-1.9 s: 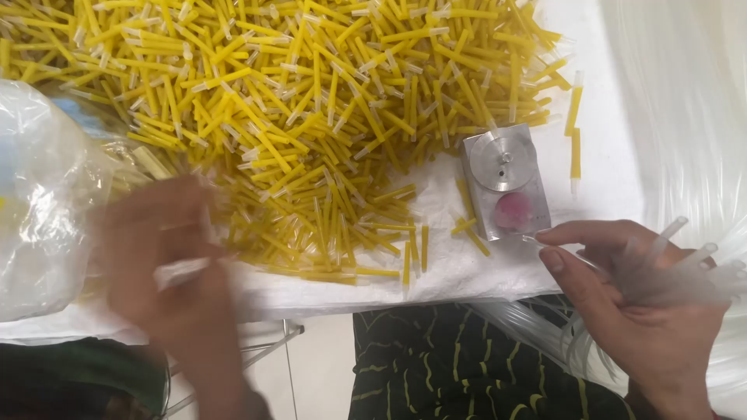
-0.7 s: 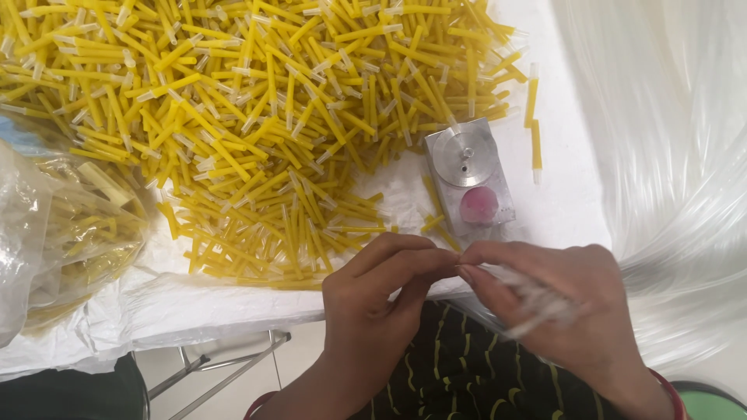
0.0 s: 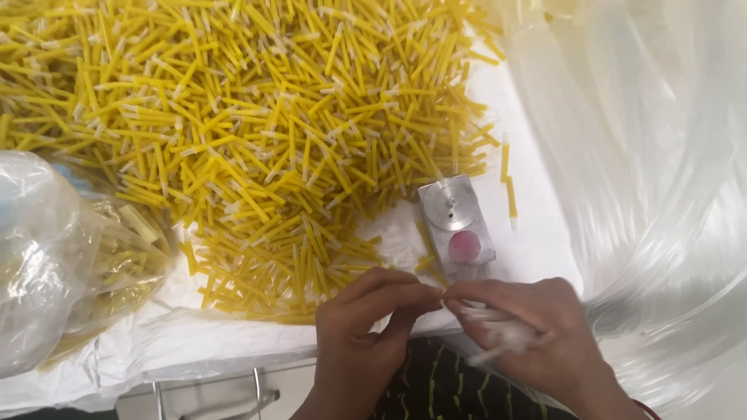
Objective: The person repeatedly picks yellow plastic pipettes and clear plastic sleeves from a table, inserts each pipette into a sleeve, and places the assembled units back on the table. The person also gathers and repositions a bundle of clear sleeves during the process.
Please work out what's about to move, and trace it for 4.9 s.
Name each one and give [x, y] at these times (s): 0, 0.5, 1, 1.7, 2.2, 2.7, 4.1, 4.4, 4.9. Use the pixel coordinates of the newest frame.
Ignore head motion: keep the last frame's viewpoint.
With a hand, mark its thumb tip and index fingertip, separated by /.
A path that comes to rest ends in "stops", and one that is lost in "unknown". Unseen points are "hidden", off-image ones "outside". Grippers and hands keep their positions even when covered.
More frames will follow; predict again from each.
bundle of clear plastic tubes: [504, 331] [505, 291] [507, 313] [461, 377] [508, 338] [516, 290] [493, 332] [485, 332] [508, 349]
yellow plastic pipette: hidden hidden hidden hidden hidden [413, 296] [440, 323] hidden hidden
left hand: [424, 306]/[430, 290] [422, 301]/[428, 289] [414, 316]/[425, 298] [413, 372]/[424, 346] [419, 347]/[424, 332] [406, 297]/[400, 283] [429, 332]/[435, 316] [423, 330]/[428, 314] [426, 340]/[430, 321]
right hand: [459, 316]/[453, 288] [458, 308]/[455, 289] [455, 319]/[439, 314] [476, 391]/[440, 359] [474, 344]/[457, 334] [489, 294]/[495, 276] [452, 331]/[451, 343] [445, 329]/[438, 331] [460, 341]/[451, 317]

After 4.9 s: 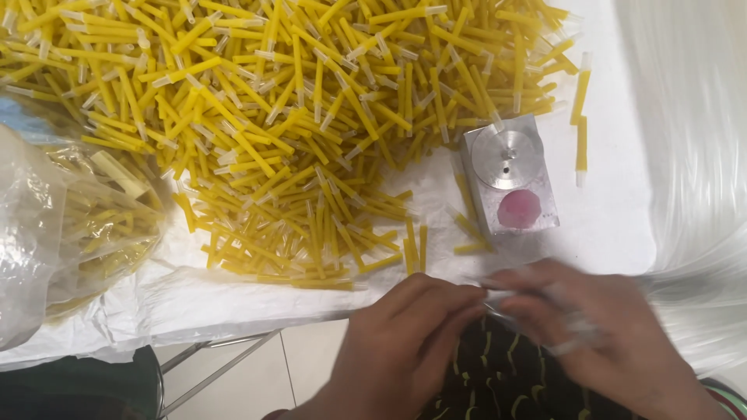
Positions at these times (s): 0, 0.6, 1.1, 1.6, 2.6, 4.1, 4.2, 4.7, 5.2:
bundle of clear plastic tubes: [570, 329] [651, 282] [578, 323] [542, 314] [647, 261] [582, 306] [573, 315] [510, 366] [626, 252]
yellow plastic pipette: hidden [466, 260] [475, 274] hidden hidden hidden hidden hidden hidden
yellow plastic pipette: hidden hidden hidden hidden [391, 211] [484, 278] hidden hidden hidden
left hand: [468, 315]/[476, 294] [462, 266]/[452, 250] [465, 278]/[468, 259] [464, 291]/[475, 278] [382, 239]/[400, 210] [457, 281]/[474, 265] [470, 288]/[483, 273] [478, 321]/[500, 301] [362, 148]/[368, 118]
right hand: [506, 312]/[497, 282] [556, 247]/[557, 238] [500, 291]/[501, 257] [489, 296]/[483, 300] [566, 241]/[574, 225] [504, 285]/[494, 270] [506, 293]/[487, 275] [548, 351]/[498, 288] [567, 235]/[576, 212]

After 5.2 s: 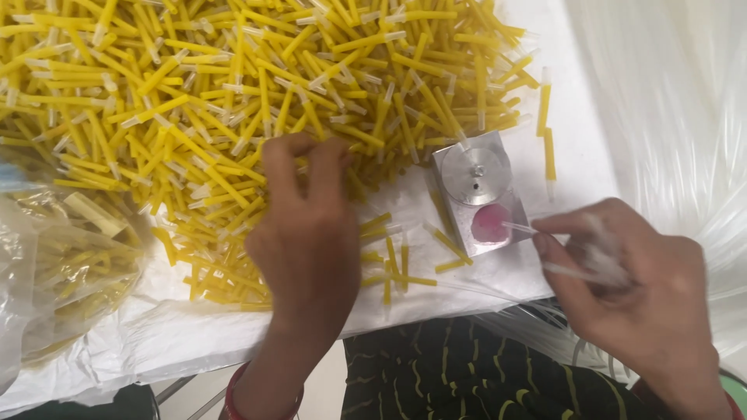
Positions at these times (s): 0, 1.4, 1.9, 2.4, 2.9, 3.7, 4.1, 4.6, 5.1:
bundle of clear plastic tubes: [600, 259] [528, 284] [547, 334] [645, 259] [629, 268] [564, 283] [565, 324] [605, 279] [610, 312]
yellow plastic pipette: hidden [456, 264] [450, 329] [443, 391] [423, 369] hidden hidden hidden hidden
left hand: [336, 174]/[338, 146] [432, 283]/[449, 260] [483, 316]/[481, 295] [353, 172]/[380, 141] [428, 248]/[448, 215] [449, 277]/[461, 260] [429, 338]/[436, 313] [420, 267]/[431, 237] [465, 280]/[462, 258]
right hand: [543, 245]/[550, 222] [483, 283]/[463, 273] [508, 322]/[493, 290] [554, 258]/[563, 254] [530, 247]/[528, 226] [493, 279]/[478, 267] [541, 315]/[513, 266] [546, 249]/[543, 228] [516, 306]/[502, 276]

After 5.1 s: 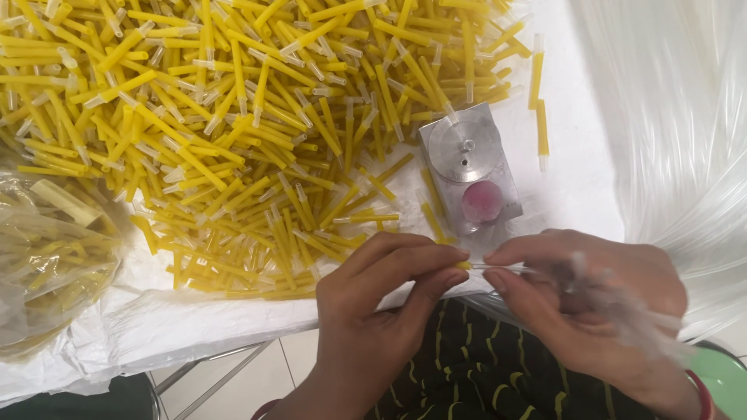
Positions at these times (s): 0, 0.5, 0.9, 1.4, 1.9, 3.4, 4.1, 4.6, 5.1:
bundle of clear plastic tubes: [607, 301] [534, 272] [540, 311] [561, 341] [625, 280] [468, 377] [561, 249] [605, 324] [530, 280]
yellow plastic pipette: [460, 266] [455, 264] [459, 296] hidden hidden hidden hidden hidden hidden
left hand: [456, 273]/[453, 250] [433, 276]/[447, 260] [433, 311]/[443, 299] [442, 311]/[446, 292] [409, 252]/[404, 237] [440, 360]/[447, 320] [399, 234]/[411, 220] [461, 278]/[464, 259] [437, 282]/[450, 262]
right hand: [510, 296]/[496, 266] [477, 270]/[465, 251] [493, 295]/[465, 288] [502, 319]/[487, 279] [540, 241]/[536, 230] [488, 363]/[451, 330] [518, 244]/[532, 219] [492, 271]/[500, 257] [479, 281]/[461, 263]

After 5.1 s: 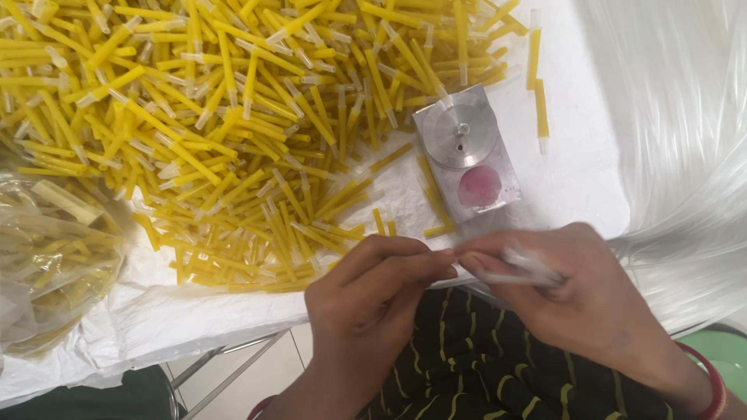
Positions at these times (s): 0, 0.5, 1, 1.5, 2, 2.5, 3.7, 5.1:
bundle of clear plastic tubes: [528, 268] [600, 271] [473, 360] [621, 247] [599, 253] [613, 303] [472, 367] [595, 333]
yellow plastic pipette: hidden hidden hidden hidden [399, 246] [457, 264] hidden hidden
left hand: [431, 273]/[442, 253] [409, 317]/[413, 307] [438, 334]/[460, 312] [328, 223]/[325, 204] [389, 257]/[401, 220] [452, 276]/[448, 254] [438, 344]/[456, 319] [449, 288]/[445, 267]
right hand: [475, 271]/[457, 253] [571, 257]/[513, 217] [505, 350]/[463, 282] [538, 235]/[542, 214] [515, 219]/[516, 196] [499, 269]/[499, 248] [484, 352]/[455, 325] [486, 284]/[491, 258]

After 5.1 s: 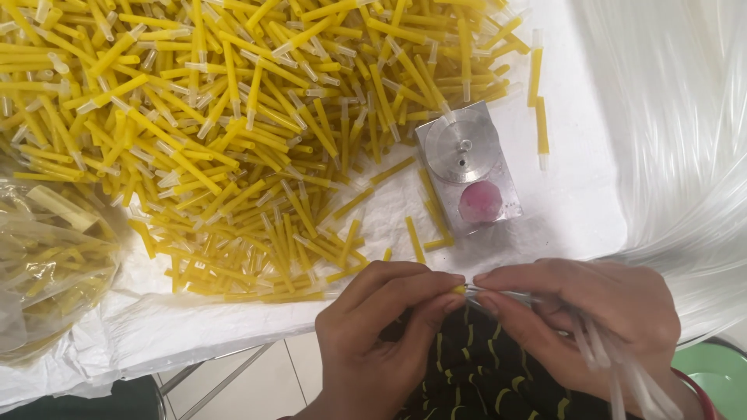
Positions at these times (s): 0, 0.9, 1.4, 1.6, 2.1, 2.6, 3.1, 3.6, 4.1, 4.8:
bundle of clear plastic tubes: [601, 348] [606, 320] [582, 339] [637, 262] [652, 305] [594, 349] [547, 301] [526, 313] [582, 332] [643, 278]
yellow plastic pipette: hidden hidden hidden hidden [435, 256] [458, 283] [456, 283] hidden hidden hidden
left hand: [454, 299]/[451, 278] [418, 335]/[432, 319] [459, 315]/[457, 296] [438, 245]/[412, 239] [412, 266]/[411, 249] [451, 287]/[443, 269] [441, 290]/[449, 274] [428, 312]/[434, 296] [450, 314]/[461, 289] [442, 287]/[457, 266]
right hand: [491, 295]/[497, 269] [531, 304]/[528, 278] [513, 320]/[500, 289] [559, 234]/[565, 216] [529, 266]/[524, 240] [484, 292]/[488, 266] [474, 283]/[473, 260] [484, 305]/[457, 285] [502, 317]/[496, 287] [524, 244]/[527, 227]

